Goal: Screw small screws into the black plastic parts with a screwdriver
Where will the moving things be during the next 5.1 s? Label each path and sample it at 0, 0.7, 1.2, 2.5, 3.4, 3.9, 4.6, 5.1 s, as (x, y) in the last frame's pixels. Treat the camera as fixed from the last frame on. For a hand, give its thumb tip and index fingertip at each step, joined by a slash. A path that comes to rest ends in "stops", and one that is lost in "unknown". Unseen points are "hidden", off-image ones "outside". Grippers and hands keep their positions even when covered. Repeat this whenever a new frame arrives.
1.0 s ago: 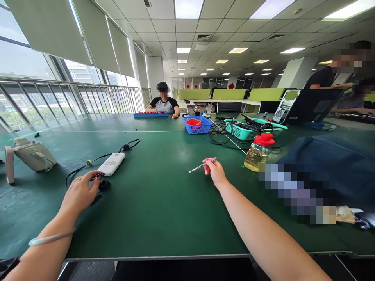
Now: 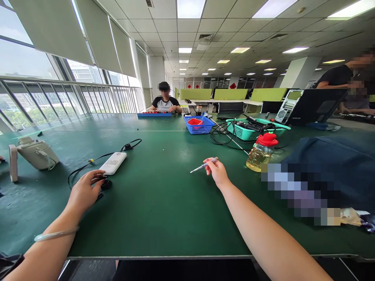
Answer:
black plastic housing: (106, 184) (106, 184) (105, 183) (109, 185) (109, 184) (178, 174) (186, 173) (186, 173)
left hand: (102, 179)/(104, 173) (102, 176)/(100, 175) (110, 177)/(103, 180) (92, 209)/(104, 199) (108, 185)/(111, 180) (178, 178)/(180, 171) (189, 177)/(187, 170) (189, 177)/(188, 170)

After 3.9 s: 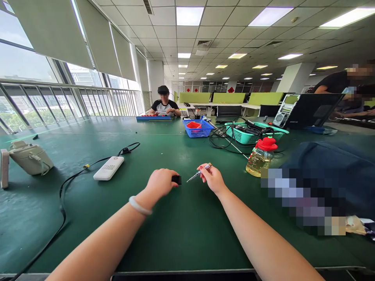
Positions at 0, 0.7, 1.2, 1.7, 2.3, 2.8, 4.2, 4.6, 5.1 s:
black plastic housing: (176, 180) (184, 178) (184, 178) (185, 178) (185, 180) stops
left hand: (176, 184)/(178, 177) (187, 182)/(186, 175) (187, 183)/(186, 175) (187, 183)/(186, 175) (190, 190)/(187, 180) (190, 190)/(187, 181) (189, 188)/(192, 177) stops
right hand: (199, 166)/(197, 170) (201, 166)/(200, 169) (203, 166)/(201, 167) (202, 164)/(201, 167) (205, 161)/(205, 153) (206, 160)/(207, 153) (206, 161)/(208, 159) (209, 160)/(211, 158) (210, 160)/(212, 158)

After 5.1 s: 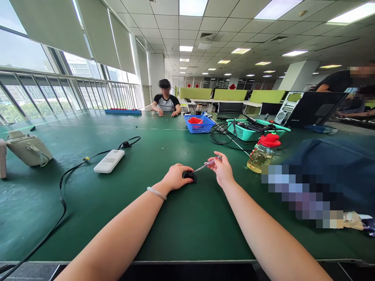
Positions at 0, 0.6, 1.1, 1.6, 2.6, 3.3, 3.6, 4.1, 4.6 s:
slim silver screwdriver: (207, 165) (207, 165) (206, 165) (199, 167) (185, 190) (183, 197) (199, 175) (195, 181) (200, 175)
left hand: (192, 181)/(195, 172) (189, 177)/(191, 169) (189, 177)/(190, 169) (189, 177)/(190, 169) (184, 177)/(189, 169) (185, 176)/(189, 169) (187, 177)/(189, 169) stops
right hand: (212, 155)/(214, 153) (212, 155)/(216, 157) (210, 155)/(213, 158) (196, 164)/(201, 164) (177, 185)/(183, 188) (176, 197)/(184, 196) (190, 171)/(196, 181) (186, 176)/(192, 185) (193, 170)/(197, 179)

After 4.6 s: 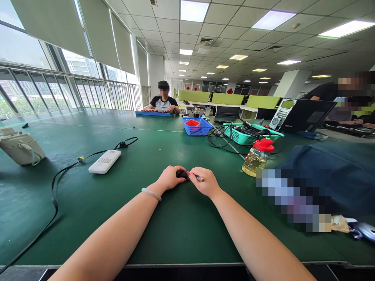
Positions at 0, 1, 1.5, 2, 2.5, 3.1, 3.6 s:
slim silver screwdriver: (196, 177) (201, 174) (197, 177) (193, 183) (195, 178) (203, 165) (198, 168)
small black plastic insert: hidden hidden hidden hidden (185, 169) (193, 157) (193, 157)
right hand: (189, 172)/(194, 181) (196, 167)/(198, 176) (190, 173)/(192, 180) (188, 177)/(189, 184) (188, 174)/(189, 180) (201, 159)/(201, 164) (195, 164)/(196, 171)

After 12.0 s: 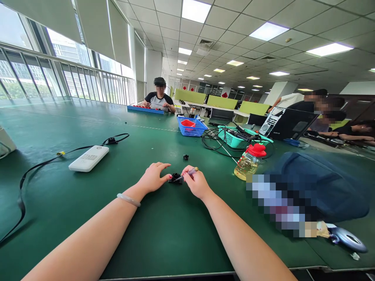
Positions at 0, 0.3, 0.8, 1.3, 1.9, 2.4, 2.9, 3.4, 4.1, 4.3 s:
slim silver screwdriver: (187, 175) (187, 174) (187, 174) (186, 174) (186, 175) (183, 178) (171, 192) (182, 174) stops
left hand: (171, 174)/(171, 166) (173, 184)/(174, 174) (173, 183)/(173, 175) (173, 183)/(173, 174) (174, 183)/(175, 175) (174, 183)/(175, 175) (171, 182)/(174, 175) (174, 184)/(174, 175) stops
right hand: (184, 174)/(183, 178) (184, 173)/(183, 177) (184, 173)/(183, 177) (183, 174)/(183, 178) (183, 174)/(183, 178) (179, 179)/(179, 183) (170, 192)/(170, 192) (179, 176)/(177, 167) (180, 176)/(176, 171) (179, 177)/(176, 172)

